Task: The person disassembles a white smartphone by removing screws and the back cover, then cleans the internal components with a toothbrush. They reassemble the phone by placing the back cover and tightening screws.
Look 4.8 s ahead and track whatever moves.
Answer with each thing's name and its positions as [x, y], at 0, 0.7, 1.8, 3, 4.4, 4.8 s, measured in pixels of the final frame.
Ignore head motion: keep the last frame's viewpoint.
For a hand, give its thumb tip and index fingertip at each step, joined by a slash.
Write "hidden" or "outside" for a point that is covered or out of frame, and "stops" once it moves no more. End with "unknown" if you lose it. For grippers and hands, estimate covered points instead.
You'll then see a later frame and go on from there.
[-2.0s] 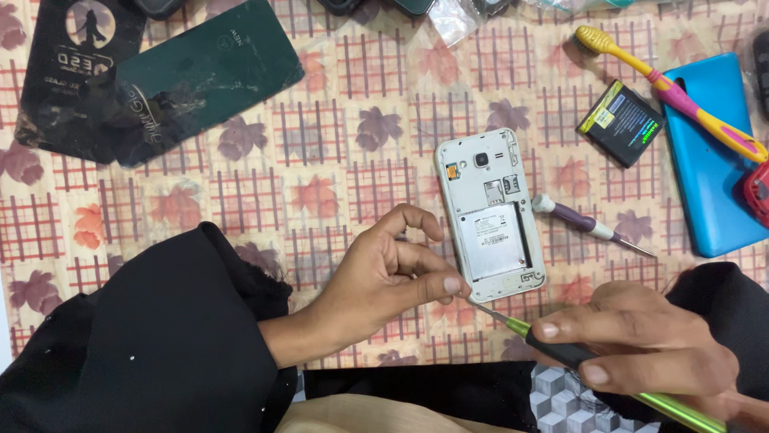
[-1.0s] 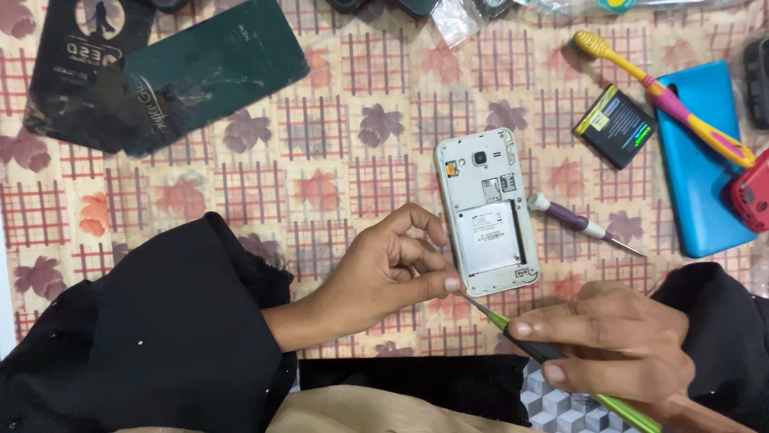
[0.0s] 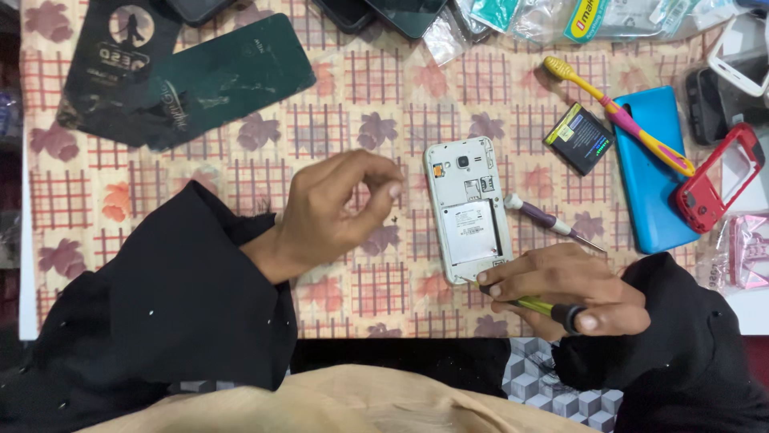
green and black precision screwdriver: [529, 303] [500, 289] [495, 277] [504, 268] [492, 282] [515, 283]
left hand: [394, 186]/[394, 183] [388, 200]/[396, 176] [390, 204]/[395, 187] [404, 194]/[403, 178] [428, 234]/[452, 224] [432, 236]/[456, 228]
right hand: [578, 321]/[504, 295] [491, 300]/[512, 288] [467, 289]/[491, 285] [479, 272]/[546, 262] [463, 279]/[500, 270] [481, 274]/[494, 271]

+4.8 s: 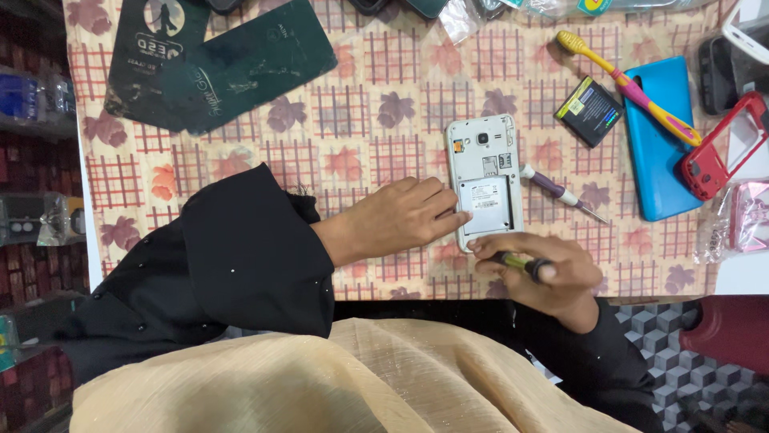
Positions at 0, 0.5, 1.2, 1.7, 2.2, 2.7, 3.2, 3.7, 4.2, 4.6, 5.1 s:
green and black precision screwdriver: [513, 261] [524, 240] [552, 285] [559, 289] [549, 290] [569, 292] [555, 287] [550, 284] [555, 297] [552, 296] [564, 283]
left hand: [440, 220]/[462, 213] [459, 235]/[476, 219] [455, 239]/[477, 198] [457, 238]/[480, 198] [459, 239]/[481, 198] [447, 217]/[458, 194] [429, 163]/[434, 154] [427, 149]/[425, 144] [455, 256]/[461, 239] [453, 252]/[456, 241] [454, 245]/[459, 206]
right hand: [484, 254]/[494, 250] [492, 247]/[566, 237] [656, 311]/[537, 272] [593, 310]/[538, 276] [546, 302]/[523, 275] [529, 290]/[554, 272] [627, 321]/[533, 277] [611, 313]/[527, 276] [513, 294]/[537, 282] [506, 291]/[533, 278] [550, 306]/[547, 259]

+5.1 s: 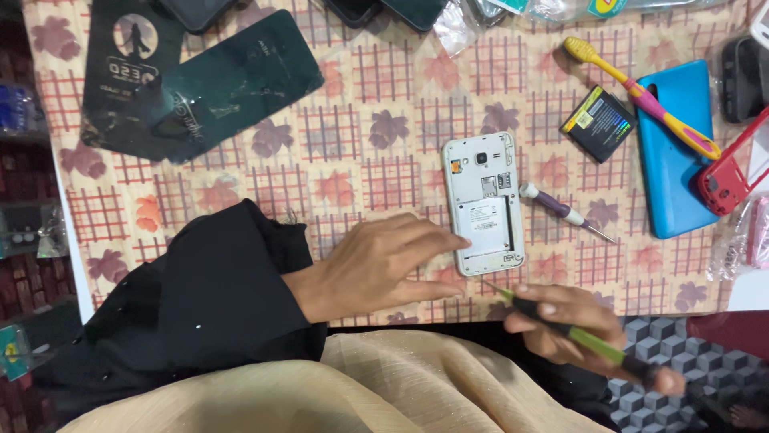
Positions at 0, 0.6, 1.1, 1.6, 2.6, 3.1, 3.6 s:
green and black precision screwdriver: [570, 332] [557, 321] [557, 317] [541, 300] [543, 311] [539, 305] [542, 311]
left hand: [452, 292]/[458, 248] [422, 228]/[430, 207] [416, 231]/[428, 209] [391, 225]/[409, 201] [401, 222]/[403, 205] [392, 216]/[405, 208] [401, 215]/[407, 209]
right hand: [555, 355]/[552, 305] [612, 362]/[548, 296] [597, 350]/[536, 298] [523, 302]/[567, 311] [515, 299]/[587, 318] [513, 309]/[569, 320] [523, 327]/[551, 323]

